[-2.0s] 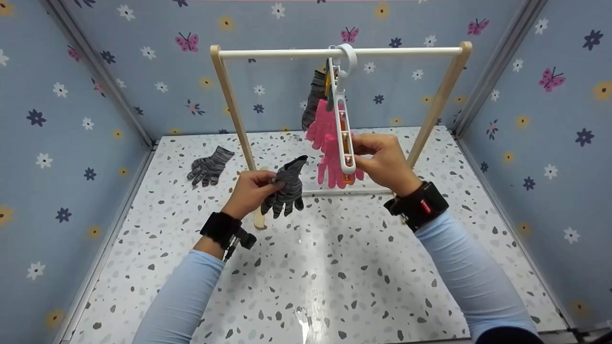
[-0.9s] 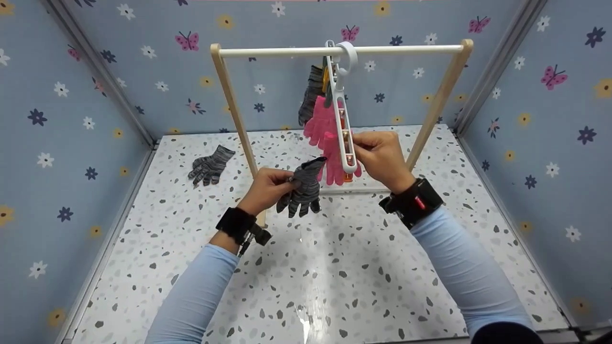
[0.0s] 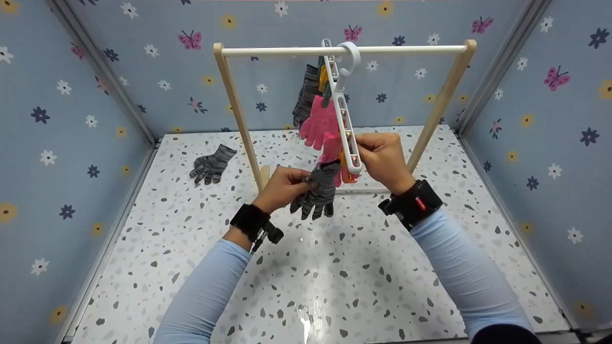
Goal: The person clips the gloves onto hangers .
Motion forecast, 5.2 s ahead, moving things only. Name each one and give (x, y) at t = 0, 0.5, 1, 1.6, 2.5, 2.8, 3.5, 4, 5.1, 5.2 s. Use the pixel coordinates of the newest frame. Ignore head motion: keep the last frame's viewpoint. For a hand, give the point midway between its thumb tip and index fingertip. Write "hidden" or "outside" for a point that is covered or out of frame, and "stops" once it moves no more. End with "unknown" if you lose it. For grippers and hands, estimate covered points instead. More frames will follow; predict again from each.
gray striped knit glove: (318, 190) (323, 191) (327, 189) (329, 189) (335, 189) (336, 188) (337, 187) (335, 188) (331, 188) (330, 188)
left hand: (309, 180) (315, 178) (318, 175) (321, 176) (327, 178) (327, 178) (329, 176) (327, 176) stops
right hand: (340, 140) (339, 140) (338, 141) (336, 142) (339, 144) (343, 144) (354, 157) (342, 170) (332, 175) (332, 175)

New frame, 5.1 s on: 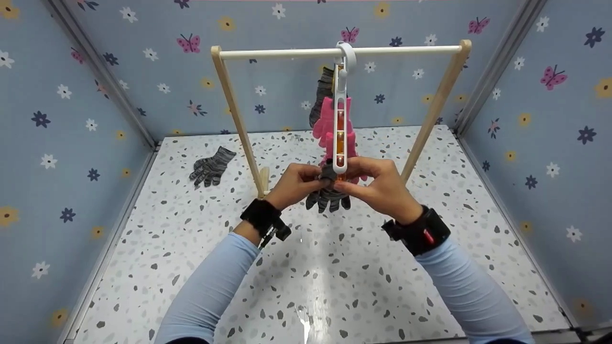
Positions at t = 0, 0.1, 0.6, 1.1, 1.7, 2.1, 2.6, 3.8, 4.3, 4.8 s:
left hand: (322, 177) (321, 177) (307, 171) (285, 162) (260, 168) (252, 174) (239, 173) (219, 166) (215, 162) (213, 161)

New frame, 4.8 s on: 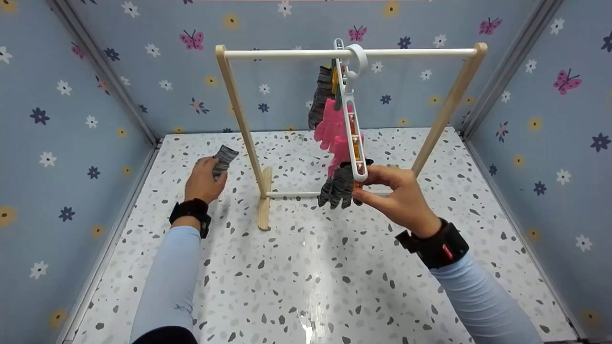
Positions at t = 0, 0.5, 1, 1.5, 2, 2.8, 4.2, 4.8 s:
gray striped knit glove: (218, 163) (218, 162) (215, 162) (215, 164) (217, 167) (221, 181) (221, 191) (221, 192)
left hand: (215, 161) (212, 163) (215, 168) (216, 178) (217, 183) (213, 200) (224, 189) (221, 195)

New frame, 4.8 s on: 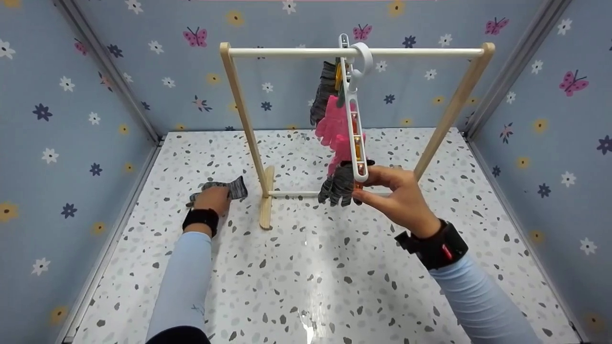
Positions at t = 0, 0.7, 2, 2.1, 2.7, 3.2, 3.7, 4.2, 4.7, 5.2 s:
gray striped knit glove: (223, 190) (223, 194) (221, 181) (221, 182) (222, 181) (228, 179) (240, 177) (253, 179) (267, 181) (279, 185)
left hand: (222, 193) (218, 197) (212, 175) (212, 174) (212, 168) (216, 169) (228, 170) (241, 172) (255, 176) (268, 179)

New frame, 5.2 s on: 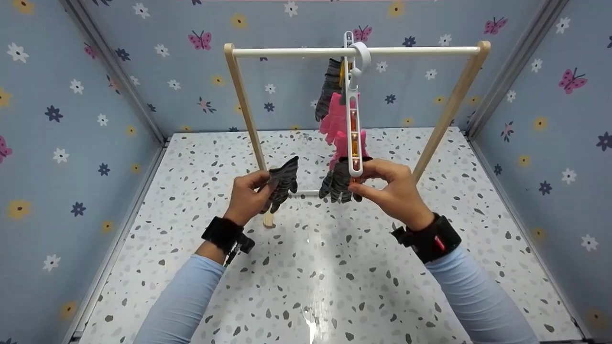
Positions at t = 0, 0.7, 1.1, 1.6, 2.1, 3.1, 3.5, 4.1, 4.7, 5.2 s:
gray striped knit glove: (281, 183) (296, 188) (306, 192) (317, 197) (325, 201) (337, 202) (339, 201) (340, 200) (337, 204) (330, 201)
left hand: (271, 177) (284, 183) (292, 187) (301, 192) (310, 196) (326, 195) (328, 193) (331, 194) (331, 194) (325, 191)
right hand: (345, 175) (343, 172) (346, 168) (345, 164) (342, 166) (341, 165) (339, 166) (337, 171) (340, 174) (366, 167)

